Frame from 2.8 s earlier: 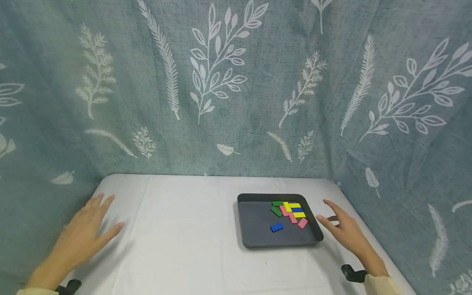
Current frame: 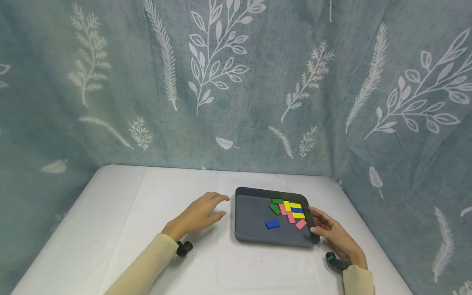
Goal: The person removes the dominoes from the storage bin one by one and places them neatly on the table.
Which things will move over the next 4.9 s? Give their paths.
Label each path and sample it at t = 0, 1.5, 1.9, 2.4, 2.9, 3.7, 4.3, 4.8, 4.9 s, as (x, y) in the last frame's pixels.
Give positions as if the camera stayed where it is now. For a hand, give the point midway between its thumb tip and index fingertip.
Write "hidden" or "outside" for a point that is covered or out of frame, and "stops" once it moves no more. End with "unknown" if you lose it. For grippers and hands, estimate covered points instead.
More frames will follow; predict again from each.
blue domino: (273, 225) (273, 225) (274, 225) (274, 225) (274, 224) (268, 220) (262, 211) (248, 201) (243, 200)
left hand: (233, 204) (280, 220) (279, 223) (280, 223) (279, 224) (273, 220) (267, 210) (253, 200) (249, 199)

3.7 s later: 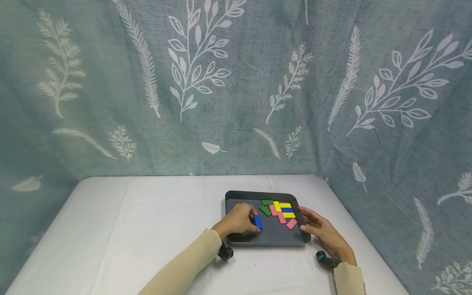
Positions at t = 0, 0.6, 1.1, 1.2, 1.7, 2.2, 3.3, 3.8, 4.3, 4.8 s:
blue domino: (258, 222) (252, 214) (237, 205) (232, 203) (212, 201) (196, 201) (155, 204) (142, 206) (137, 207) (137, 207)
left hand: (263, 221) (256, 212) (242, 203) (238, 202) (219, 201) (203, 200) (164, 202) (152, 203) (147, 204) (147, 205)

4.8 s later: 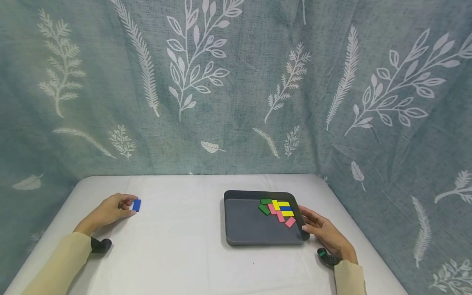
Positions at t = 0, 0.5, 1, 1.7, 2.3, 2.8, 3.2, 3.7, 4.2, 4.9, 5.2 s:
left hand: (146, 204) (147, 204) (169, 193) (215, 186) (243, 185) (264, 191) (271, 196) (274, 202) (270, 204) (269, 210) (269, 209)

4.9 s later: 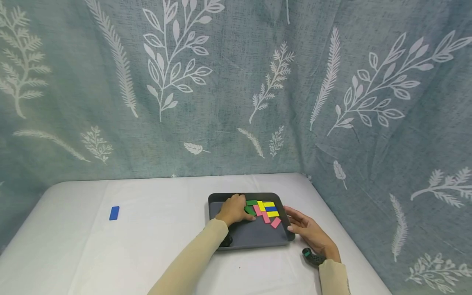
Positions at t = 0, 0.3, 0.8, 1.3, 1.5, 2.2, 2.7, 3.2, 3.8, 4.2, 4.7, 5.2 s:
green domino: (250, 211) (250, 210) (249, 210) (249, 211) (249, 211) (247, 209) (245, 203) (234, 197) (216, 194) (204, 194) (188, 194) (163, 200)
left hand: (255, 211) (255, 210) (254, 209) (253, 209) (253, 209) (252, 208) (250, 202) (239, 196) (223, 193) (210, 192) (195, 192) (171, 198)

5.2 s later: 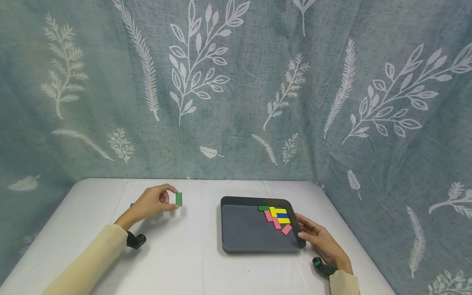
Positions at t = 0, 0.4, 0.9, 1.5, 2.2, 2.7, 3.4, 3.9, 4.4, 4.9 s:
green domino: (179, 199) (162, 201) (148, 206) (144, 208) stops
left hand: (186, 198) (169, 200) (156, 204) (152, 206) (151, 207) (153, 203) (186, 195) (217, 191) (242, 191) (260, 198)

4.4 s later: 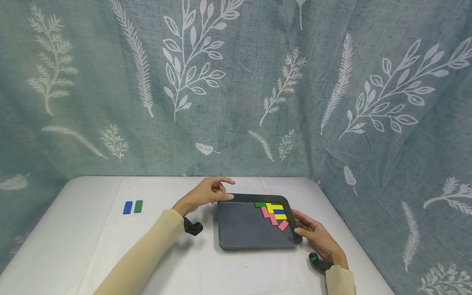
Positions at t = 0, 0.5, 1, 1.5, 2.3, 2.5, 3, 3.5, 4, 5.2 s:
left hand: (238, 188) (257, 195) (265, 202) (267, 206) (269, 204) (270, 207) (269, 211) (270, 212) (270, 212) (268, 207)

